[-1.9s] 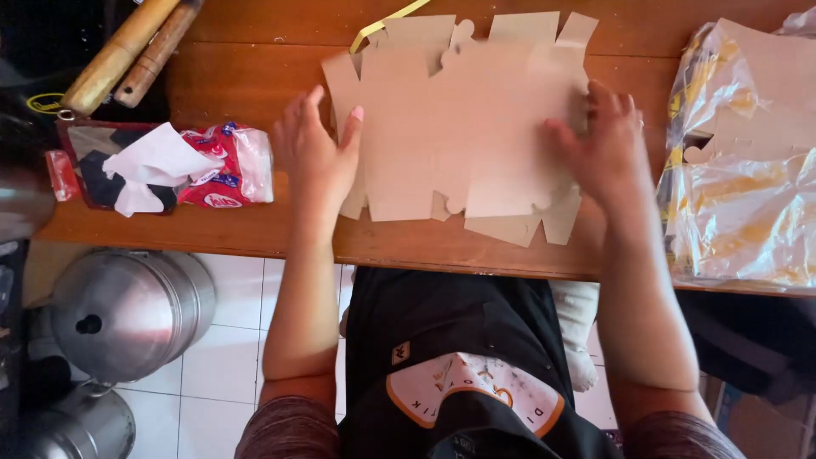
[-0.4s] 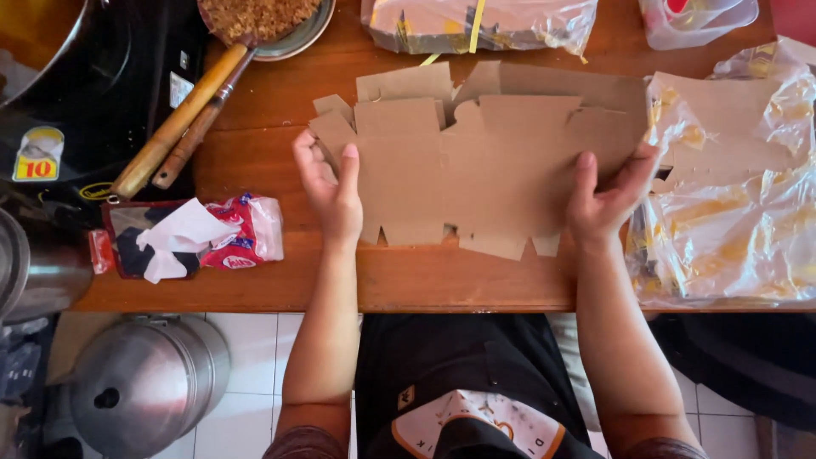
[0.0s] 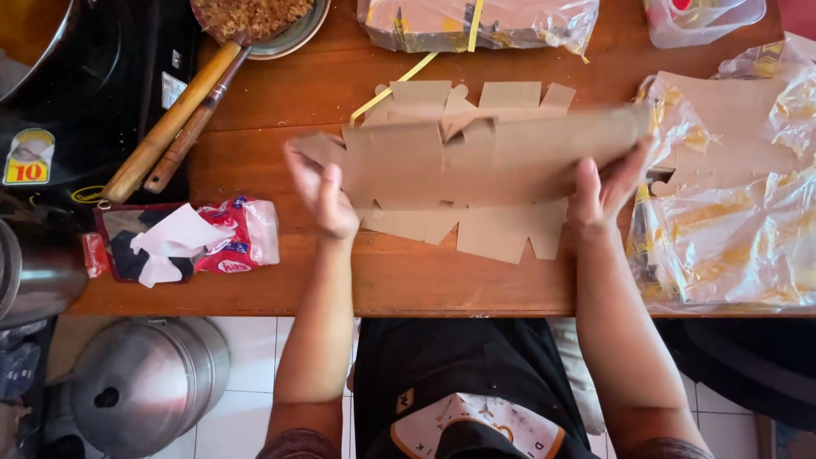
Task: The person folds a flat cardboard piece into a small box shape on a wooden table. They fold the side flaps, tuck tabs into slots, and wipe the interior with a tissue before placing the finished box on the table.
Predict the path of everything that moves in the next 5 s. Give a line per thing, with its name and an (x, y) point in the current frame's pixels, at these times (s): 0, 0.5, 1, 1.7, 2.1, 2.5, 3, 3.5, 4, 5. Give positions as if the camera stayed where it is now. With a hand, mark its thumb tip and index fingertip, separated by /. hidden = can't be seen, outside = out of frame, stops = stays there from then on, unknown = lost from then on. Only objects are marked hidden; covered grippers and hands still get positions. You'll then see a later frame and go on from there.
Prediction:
brown cardboard box blank: (465, 204) (465, 204) (454, 177) (467, 158) (477, 110) (499, 180) (504, 88) (658, 79) (676, 72) (659, 42)
bunch of flat cardboard blanks: (472, 159) (484, 122) (469, 175) (471, 150) (476, 156) (494, 209) (459, 152) (456, 134) (456, 134) (491, 141)
left hand: (334, 169)/(318, 141) (361, 159)/(360, 130) (372, 171)/(357, 174) (349, 178)/(326, 148) (369, 185)/(354, 151) (385, 227)/(395, 203) (375, 183)/(361, 168) (379, 162)/(368, 137) (385, 156)/(371, 134) (382, 159)/(375, 133)
right hand: (587, 169)/(646, 138) (587, 159)/(618, 118) (558, 187)/(583, 195) (616, 149)/(674, 125) (581, 160)/(607, 124) (601, 186)/(595, 148) (635, 136)/(612, 120) (747, 76)/(743, 58) (716, 92)/(706, 68) (722, 92)/(735, 67)

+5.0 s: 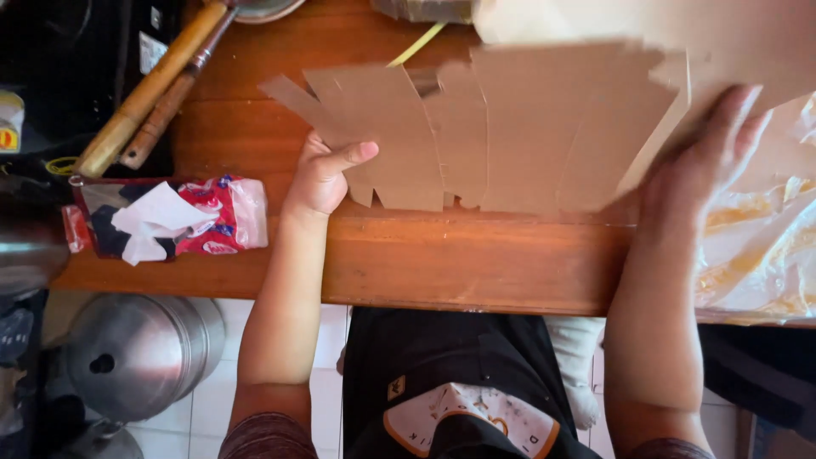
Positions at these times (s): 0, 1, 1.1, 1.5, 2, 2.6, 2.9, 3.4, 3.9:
brown cardboard box blank: (689, 38) (506, 147) (505, 145) (494, 142) (467, 144) (481, 163) (485, 169) (484, 168) (491, 175)
bunch of flat cardboard blanks: (491, 134) outside outside hidden hidden hidden hidden hidden hidden
left hand: (373, 148)/(367, 118) outside outside (427, 228)/(420, 193) (427, 220)/(421, 205) (416, 205)/(423, 178) (424, 199)/(415, 171) (442, 228)/(426, 205) (446, 204)/(430, 132)
right hand: (750, 93)/(767, 65) (588, 126)/(583, 126) (579, 130)/(586, 124) (554, 144)/(600, 100) (461, 234)/(460, 181) (441, 226)/(439, 189) (447, 213)/(462, 155) (456, 131)/(449, 124) (433, 179)/(428, 138)

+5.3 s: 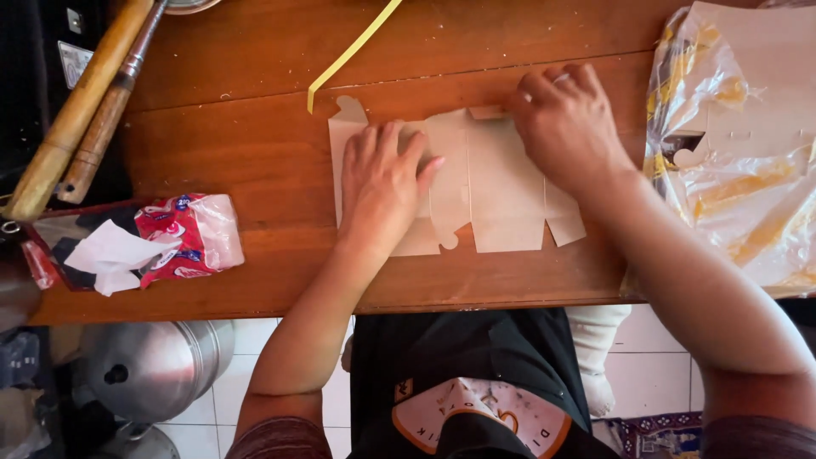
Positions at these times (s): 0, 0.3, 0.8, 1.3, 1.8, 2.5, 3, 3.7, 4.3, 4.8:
brown cardboard box blank: (459, 179) (458, 174) (460, 172) (457, 175) (452, 172) (447, 170) (445, 168) (457, 170) (450, 169) (450, 165)
left hand: (439, 160)/(416, 149) (441, 166)/(423, 111) (509, 160)/(506, 111) (510, 161)/(507, 109) (511, 161)/(507, 113) (508, 162)/(507, 113) (507, 159)/(508, 112) (481, 223)/(497, 221) (492, 215)/(481, 187) (451, 243)/(440, 214)
right hand: (532, 111)/(523, 110) (503, 150)/(500, 111) (561, 119)/(547, 75) (541, 141)/(548, 112) (572, 253)/(559, 211) (556, 213)/(560, 157) (548, 218)/(574, 145) (559, 221)/(564, 217) (520, 211)/(538, 170) (529, 211)/(528, 193)

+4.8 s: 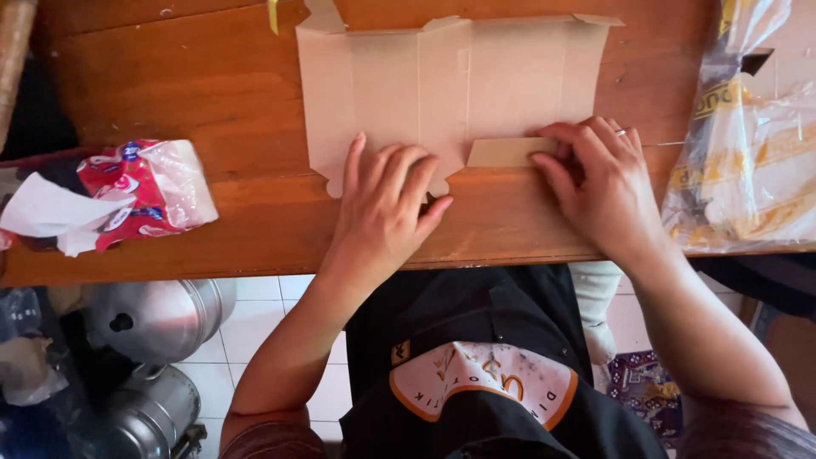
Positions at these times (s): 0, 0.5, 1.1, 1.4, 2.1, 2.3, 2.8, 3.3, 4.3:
brown cardboard box blank: (446, 99) (440, 111) (432, 101) (432, 104) (452, 91) (459, 89) (447, 88) (441, 88) (487, 70)
left hand: (447, 195)/(433, 162) (468, 174)/(456, 180) (435, 179)/(433, 155) (475, 207)/(432, 153) (385, 168)/(345, 131) (376, 209)/(332, 159) (346, 184)/(343, 174) (339, 151)/(311, 150) (415, 171)/(349, 103)
right hand: (539, 155)/(539, 134) (523, 182)/(508, 105) (441, 161)/(470, 128) (447, 151)/(446, 144) (420, 153)/(415, 93) (420, 149)/(413, 94) (392, 168)/(364, 123) (369, 166)/(346, 153) (431, 178)/(420, 168)

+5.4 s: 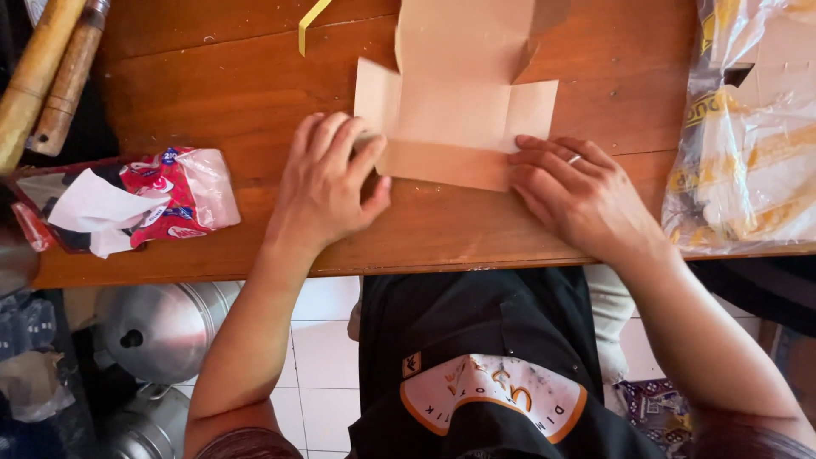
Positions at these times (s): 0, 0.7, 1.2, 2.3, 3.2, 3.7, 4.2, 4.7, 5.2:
brown cardboard box blank: (459, 83) (474, 77) (489, 87) (506, 134) (504, 105) (493, 160) (512, 97) (525, 85) (503, 135)
left hand: (385, 175)/(377, 145) (430, 153)/(397, 119) (449, 166)/(418, 118) (427, 164)/(432, 168) (438, 176)/(418, 178) (404, 159)/(426, 168) (440, 148)/(396, 158) (414, 120)/(427, 138) (426, 98)/(389, 40)
right hand: (515, 178)/(516, 180) (519, 155)/(546, 121) (542, 163)/(567, 138) (601, 143)/(586, 120) (560, 155)/(567, 152) (613, 181)/(549, 173) (553, 144)/(612, 127) (569, 137)/(583, 104) (641, 120)/(631, 53)

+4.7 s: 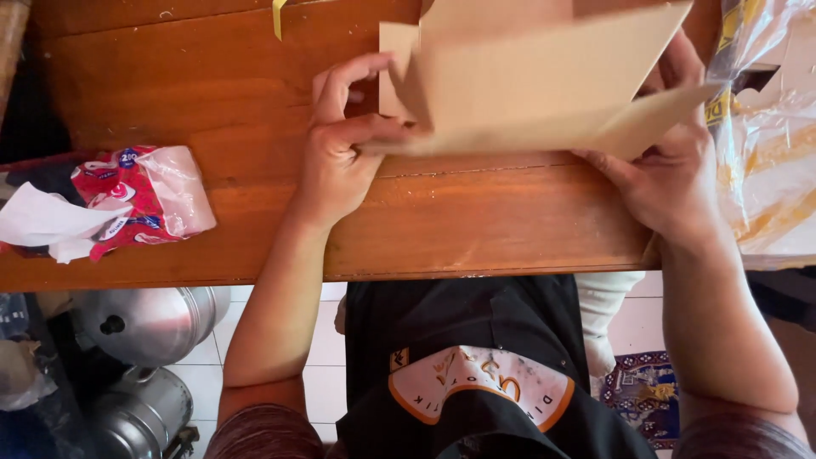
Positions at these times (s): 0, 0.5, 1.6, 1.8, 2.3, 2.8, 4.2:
brown cardboard box blank: (529, 83) (502, 138) (490, 141) (500, 144) (488, 83) (501, 26) (531, 52)
left hand: (403, 119)/(418, 141) (418, 96)/(375, 25) (377, 45)/(416, 45) (425, 60)/(408, 35) outside (532, 183)/(517, 92) (501, 161)/(494, 151)
right hand: (574, 142)/(592, 105) (654, 127)/(653, 54) (579, 57)/(543, 40) (577, 34)/outside (598, 10)/(633, 10) outside (547, 150)/(551, 141)

